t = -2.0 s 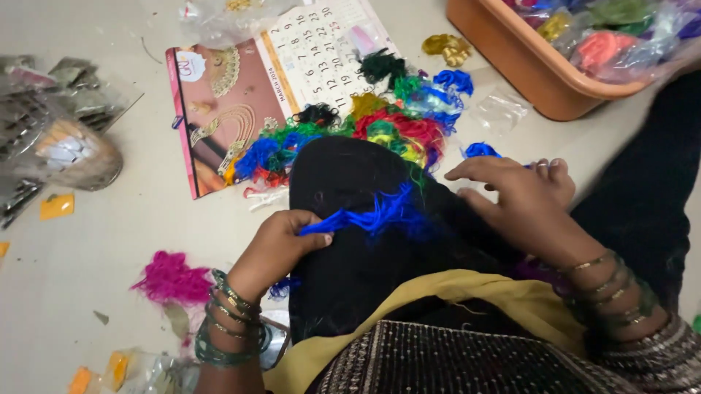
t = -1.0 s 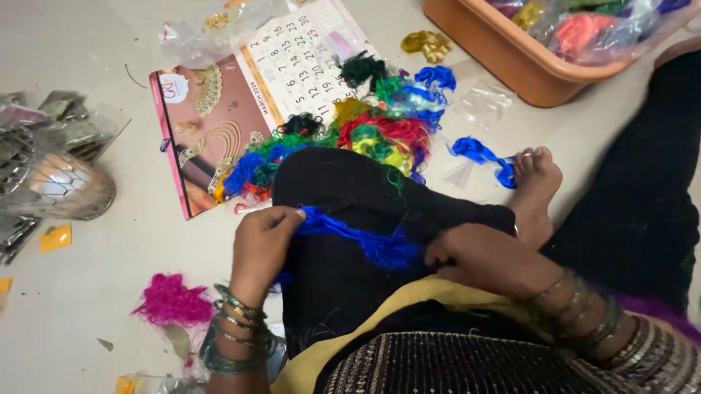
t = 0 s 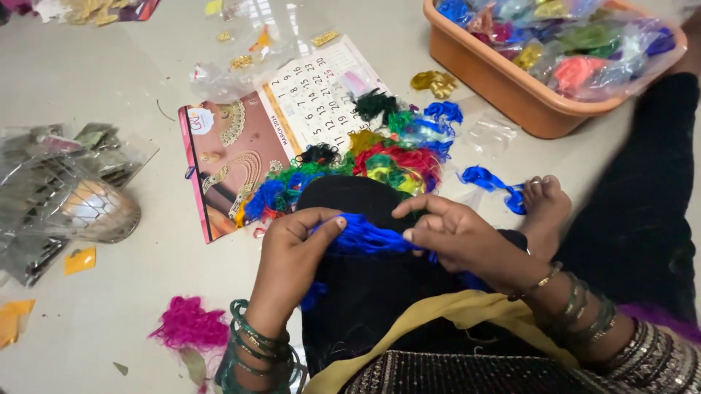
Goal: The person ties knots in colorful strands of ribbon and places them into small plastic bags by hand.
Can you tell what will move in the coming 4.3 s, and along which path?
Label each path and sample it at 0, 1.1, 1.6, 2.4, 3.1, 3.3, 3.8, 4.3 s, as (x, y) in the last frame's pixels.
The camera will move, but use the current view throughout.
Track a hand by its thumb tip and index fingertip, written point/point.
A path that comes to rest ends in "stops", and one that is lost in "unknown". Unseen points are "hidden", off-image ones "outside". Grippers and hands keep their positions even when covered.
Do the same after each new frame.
blue silky thread bundle: (367, 236) (350, 235) (366, 223) (381, 228) (362, 243) (361, 245) (369, 227) (370, 250)
left hand: (342, 223)/(346, 223) (328, 229)/(327, 227) (365, 224)/(366, 219) (335, 224)/(337, 225) (328, 231)/(334, 231) (326, 234)/(331, 234) (343, 235)/(347, 231) (341, 240)/(346, 238)
right hand: (412, 234)/(396, 219) (384, 235)/(376, 231) (383, 233)/(370, 211) (432, 211)/(432, 222) (417, 228)/(414, 223) (424, 247)/(417, 241) (402, 241)/(405, 233) (409, 238)/(399, 200)

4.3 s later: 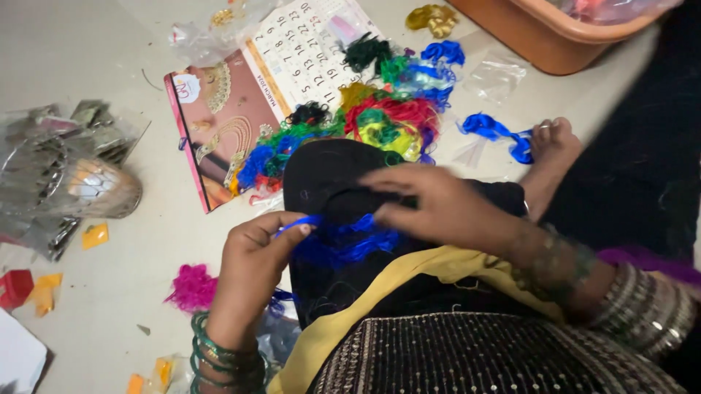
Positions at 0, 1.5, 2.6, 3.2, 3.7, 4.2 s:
blue silky thread bundle: (340, 238) (325, 228) (336, 233) (346, 185) (309, 206) (301, 204)
left hand: (305, 230)/(312, 226) (284, 267)/(292, 262) (304, 232)/(296, 194) (304, 216)/(311, 219) (301, 227)/(306, 233) (250, 272)/(247, 265)
right hand: (379, 222)/(367, 179) (363, 212)/(360, 214) (362, 217)/(355, 211) (391, 161)/(389, 158) (330, 202)/(320, 189) (337, 189)/(335, 182)

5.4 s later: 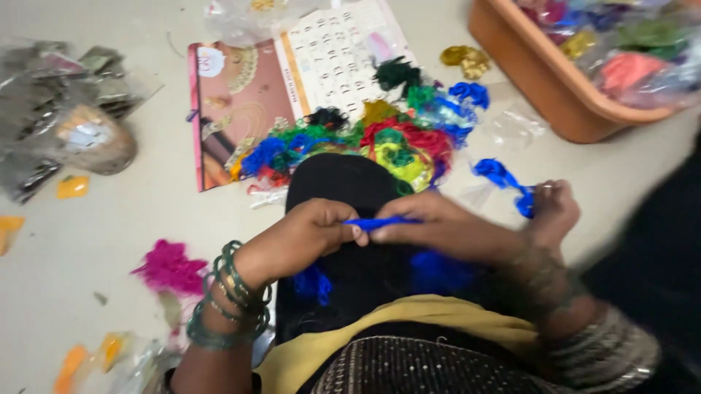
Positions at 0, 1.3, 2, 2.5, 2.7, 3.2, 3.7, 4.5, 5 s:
blue silky thread bundle: (370, 223) (345, 224) (324, 233) (325, 254) (344, 247) (282, 218) (285, 191) (291, 190) (346, 163)
left hand: (362, 235)/(364, 248) (228, 256)/(224, 247) (259, 252)/(255, 247) (267, 274)/(264, 259) (308, 267)/(306, 259) (273, 248)/(270, 233) (263, 234)/(260, 227) (265, 237)/(246, 216) (271, 241)/(199, 213)
right hand: (383, 246)/(368, 239) (398, 215)/(391, 209) (391, 225)/(392, 213) (390, 240)/(385, 228) (385, 238)/(385, 228) (287, 180)/(294, 167) (329, 131)/(334, 113) (353, 137)/(357, 122) (551, 174)/(550, 193)

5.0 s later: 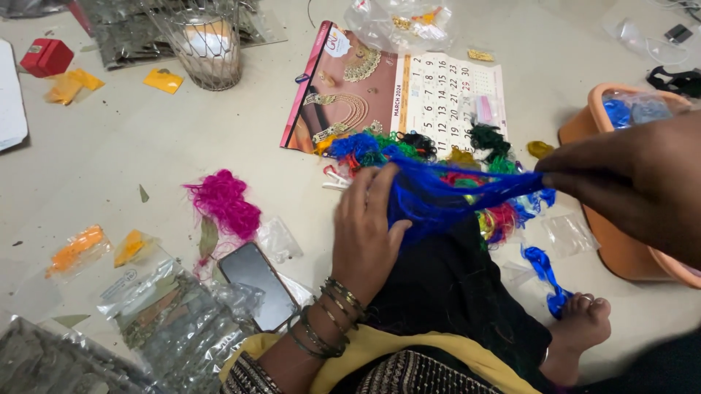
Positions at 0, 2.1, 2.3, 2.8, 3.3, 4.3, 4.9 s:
blue silky thread bundle: (455, 195) (499, 213) (521, 213) (472, 272) (515, 245) (522, 267) (509, 268)
left hand: (407, 221)/(387, 165) (530, 249)/(529, 163) (504, 248)/(521, 253) (341, 260)/(349, 236) (458, 264)/(465, 283) (506, 276)/(520, 298) (500, 261)/(521, 280)
right hand: (597, 300)/(588, 314) (568, 245)/(553, 235) (581, 201)/(574, 186) (514, 251)/(511, 240) (563, 254)/(542, 234) (539, 282)/(522, 278) (511, 298)/(496, 295)

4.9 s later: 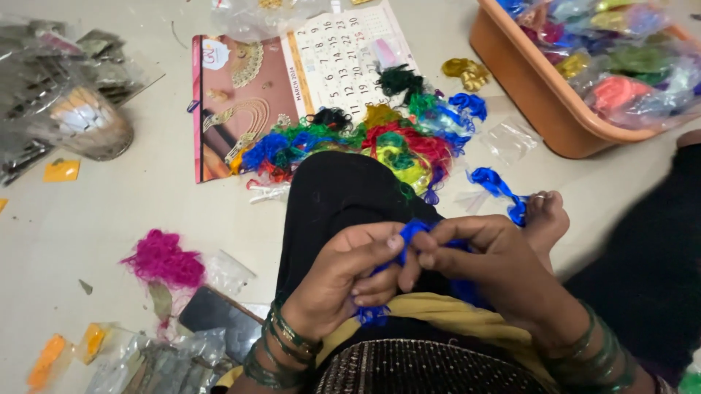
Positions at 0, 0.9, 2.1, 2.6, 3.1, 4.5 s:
blue silky thread bundle: (412, 232) (407, 235) (406, 229) (418, 224) (399, 240) (406, 223)
left hand: (390, 235)/(419, 244) (406, 247)/(406, 225) (397, 223)/(406, 236) (392, 229)/(401, 233) (393, 229)/(403, 239) (355, 248)/(361, 261)
right hand: (429, 257)/(420, 258) (424, 258)/(426, 260) (411, 250)/(411, 215) (449, 212)/(437, 214) (413, 256)/(410, 185) (459, 217)/(448, 210)

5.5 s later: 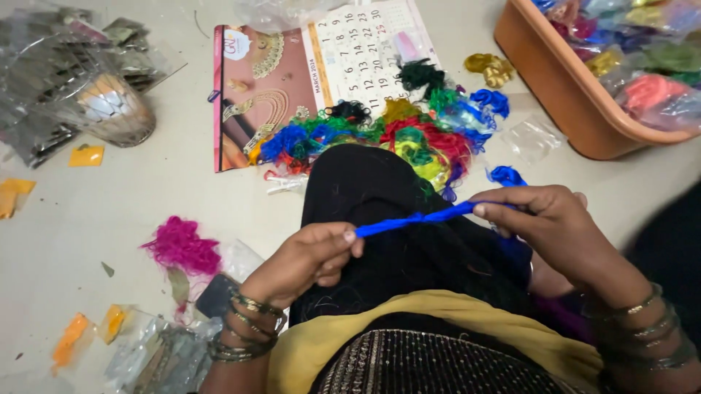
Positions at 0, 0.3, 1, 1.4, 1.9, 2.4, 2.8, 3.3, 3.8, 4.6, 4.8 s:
blue silky thread bundle: (416, 219) (388, 220) (414, 252) (418, 246) (420, 235) (430, 230) (423, 225) (403, 220) (421, 198) (458, 182) (471, 160)
left hand: (352, 238)/(357, 258) (334, 210)/(346, 221) (392, 220)/(428, 266) (402, 235)/(420, 261) (424, 245)/(423, 222) (412, 227)/(424, 234) (406, 218)/(425, 224) (381, 224)/(392, 226) (405, 210)/(413, 191) (444, 196)/(455, 183) (466, 181)/(478, 164)
right hand: (483, 213)/(472, 207) (474, 244)/(467, 236) (454, 227)/(445, 230) (437, 267)/(422, 252) (451, 253)/(448, 261) (446, 228)/(435, 228) (455, 229)/(445, 187) (432, 220)/(425, 207) (409, 207)/(400, 191) (459, 191)/(441, 177) (474, 172)/(454, 155)

